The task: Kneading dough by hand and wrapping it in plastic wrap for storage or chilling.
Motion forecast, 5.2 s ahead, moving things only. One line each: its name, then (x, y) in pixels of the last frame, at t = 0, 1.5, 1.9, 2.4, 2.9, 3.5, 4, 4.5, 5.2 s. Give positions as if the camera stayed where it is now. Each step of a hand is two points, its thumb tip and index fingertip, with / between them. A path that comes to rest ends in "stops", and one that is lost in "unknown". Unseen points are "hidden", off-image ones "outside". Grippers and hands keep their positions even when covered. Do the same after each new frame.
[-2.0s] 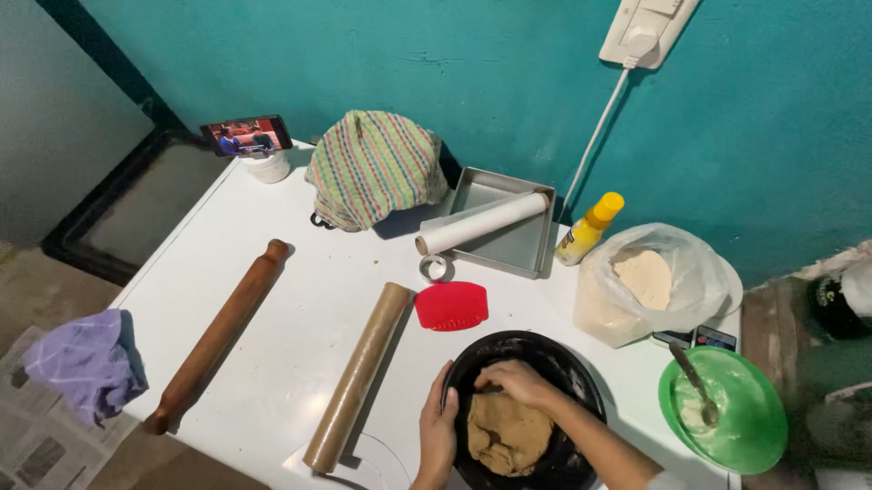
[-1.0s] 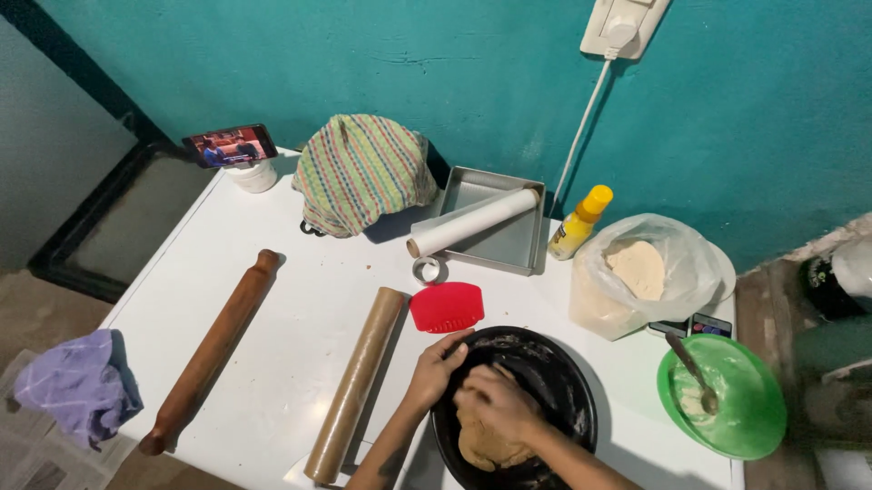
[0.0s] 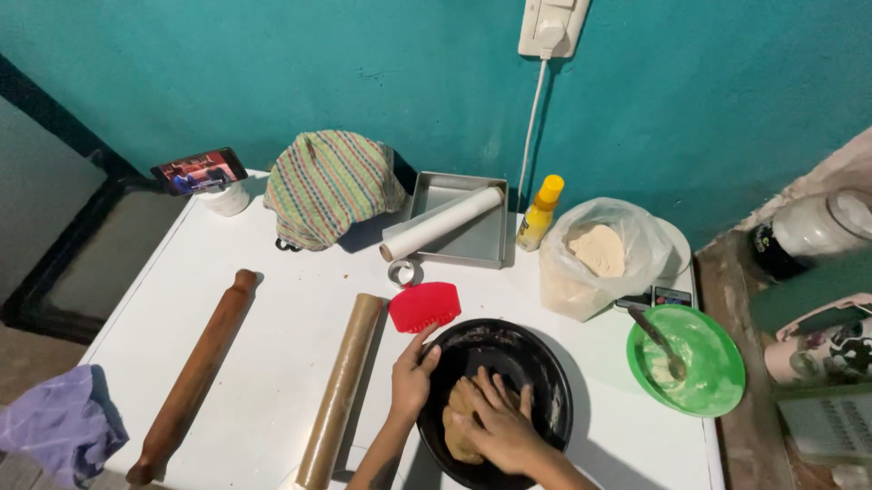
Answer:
lump of brown dough: (476, 421) (495, 444) (496, 442) (497, 437) (495, 435) (498, 423) (495, 407) (488, 395) (496, 396)
black mixing bowl: (493, 403) (507, 422) (507, 421) (506, 417) (508, 412) (507, 404) (504, 396) (496, 387) (503, 388)
left hand: (439, 348)/(436, 325) (443, 393)/(419, 365) (442, 394)/(419, 369) (439, 393)/(428, 366) (441, 375)/(441, 354) (438, 420)/(422, 398) (446, 419)/(428, 394) (457, 429)/(424, 408) (442, 401)/(432, 376)
right hand: (459, 420)/(466, 380) (526, 386)/(519, 382) (504, 397)/(507, 393) (488, 392)/(489, 371) (474, 398)/(467, 387) (513, 384)/(520, 375) (510, 387)/(542, 371) (455, 413)/(493, 360) (481, 428)/(484, 395)

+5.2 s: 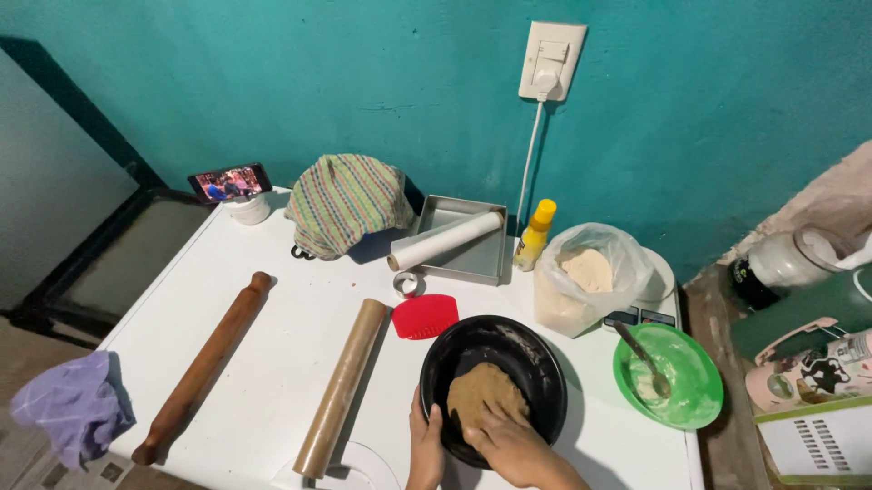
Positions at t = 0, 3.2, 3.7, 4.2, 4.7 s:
lump of brown dough: (486, 400) hidden (571, 457) stops
black mixing bowl: (493, 391) hidden (601, 439) stops
brown roll of plastic wrap: (342, 388) (335, 362) (370, 378) stops
left hand: (436, 400)/(427, 378) (351, 348)/(318, 328) (384, 405)/(349, 385) (357, 402)/(356, 394) (357, 405)/(356, 397)

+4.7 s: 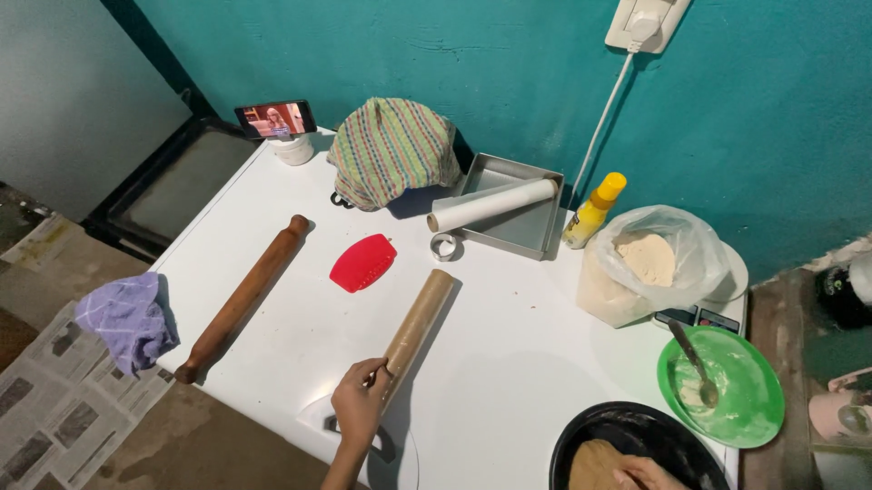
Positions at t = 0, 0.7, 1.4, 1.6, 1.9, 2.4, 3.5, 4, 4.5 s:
brown roll of plastic wrap: (402, 348) (413, 353) (395, 343) (398, 339) (406, 349) (405, 355) (418, 360) stops
left hand: (383, 371)/(383, 362) (394, 365)/(388, 352) (434, 288)/(428, 271) (433, 283)/(427, 265) (444, 307)/(445, 278) (438, 297)/(445, 280) (435, 307)/(448, 295) (433, 302)/(431, 305) (409, 295)/(411, 280)
right hand: (620, 472)/(620, 457) (611, 462)/(613, 449) (576, 435)/(581, 431) (572, 424)/(576, 422) (566, 417)/(571, 416) (503, 375)/(500, 373) (483, 294)/(465, 307) stops

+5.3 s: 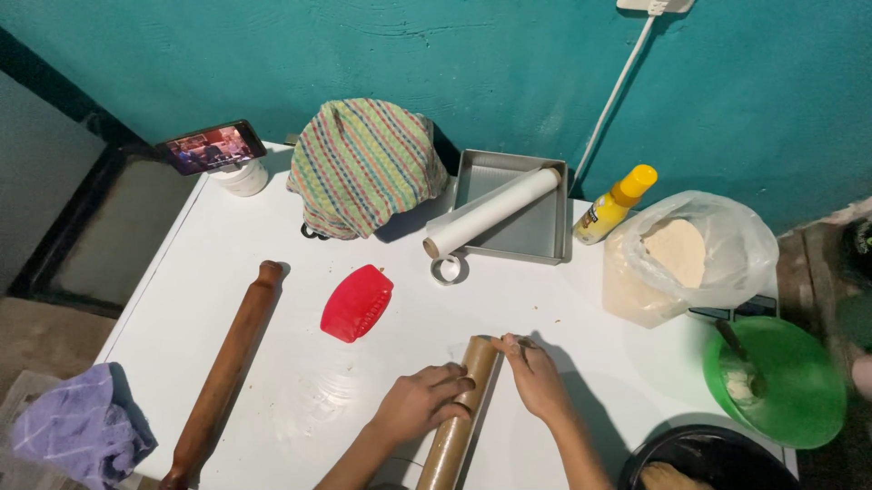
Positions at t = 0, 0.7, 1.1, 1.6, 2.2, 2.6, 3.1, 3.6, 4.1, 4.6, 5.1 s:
brown roll of plastic wrap: (456, 423) (456, 425) (455, 427) (456, 428) (457, 429) (454, 431) (452, 435) stops
left hand: (468, 417)/(468, 386) (460, 415)/(466, 402) (459, 420)/(463, 403) (447, 404)/(447, 399) (444, 419)/(437, 423) (432, 424)/(440, 417) (437, 429)/(438, 424) (404, 424)/(403, 423) (440, 443)/(436, 433) (444, 423)/(438, 414) (419, 404)/(414, 407)

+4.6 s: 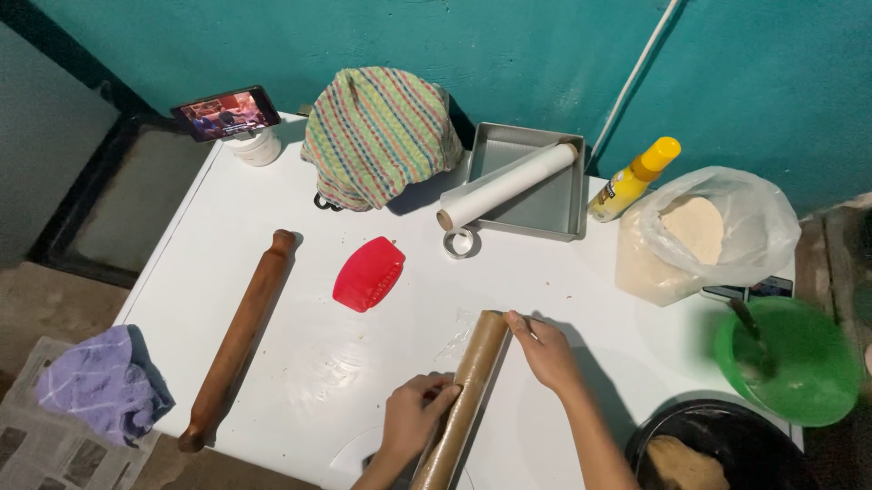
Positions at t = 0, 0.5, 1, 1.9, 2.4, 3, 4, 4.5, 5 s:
brown roll of plastic wrap: (462, 404) (462, 405) (462, 406) (462, 403) (461, 403) (460, 403) (461, 413) (460, 420) (459, 422)
left hand: (454, 387)/(449, 379) (429, 369)/(424, 372) (455, 374)/(449, 372) (455, 371)/(448, 371) (453, 362)/(450, 370) (449, 372)/(449, 376) (434, 429)/(453, 395) (420, 469)/(443, 420) (423, 485)/(440, 430)

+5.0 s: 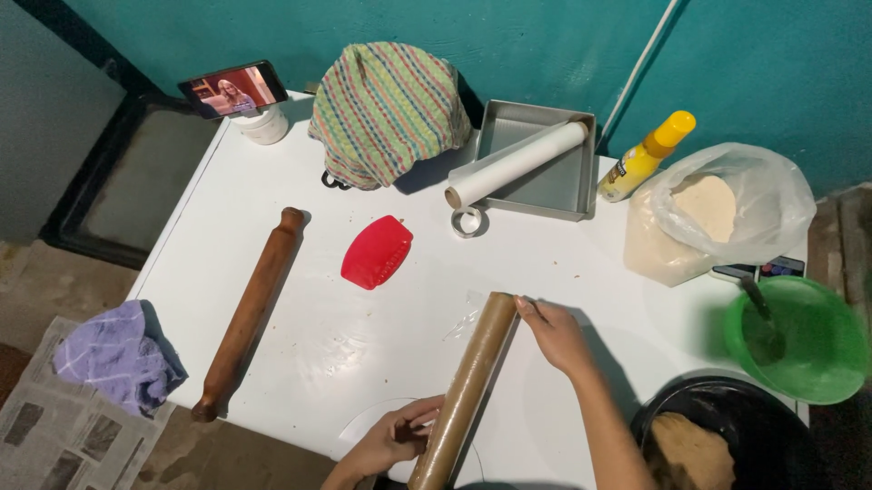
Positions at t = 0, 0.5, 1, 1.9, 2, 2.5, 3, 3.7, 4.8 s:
brown roll of plastic wrap: (463, 392) (462, 393) (465, 396) (465, 397) (466, 397) (465, 396) (460, 389) (479, 379) (475, 386)
left hand: (426, 451)/(444, 401) (409, 474)/(435, 413) (399, 478)/(425, 439) (416, 457)/(416, 456) (414, 450)/(412, 453) (439, 417)/(432, 402) (408, 393)/(405, 389) (428, 382)/(428, 386) (447, 351)/(445, 351)
right hand: (519, 300)/(521, 309) (519, 303)/(520, 312) (520, 303)/(522, 313) (519, 305)/(521, 315) (519, 305)/(521, 314) (518, 305)/(520, 306) (517, 304)/(520, 307) (496, 332)/(552, 296) (544, 344)/(542, 341)

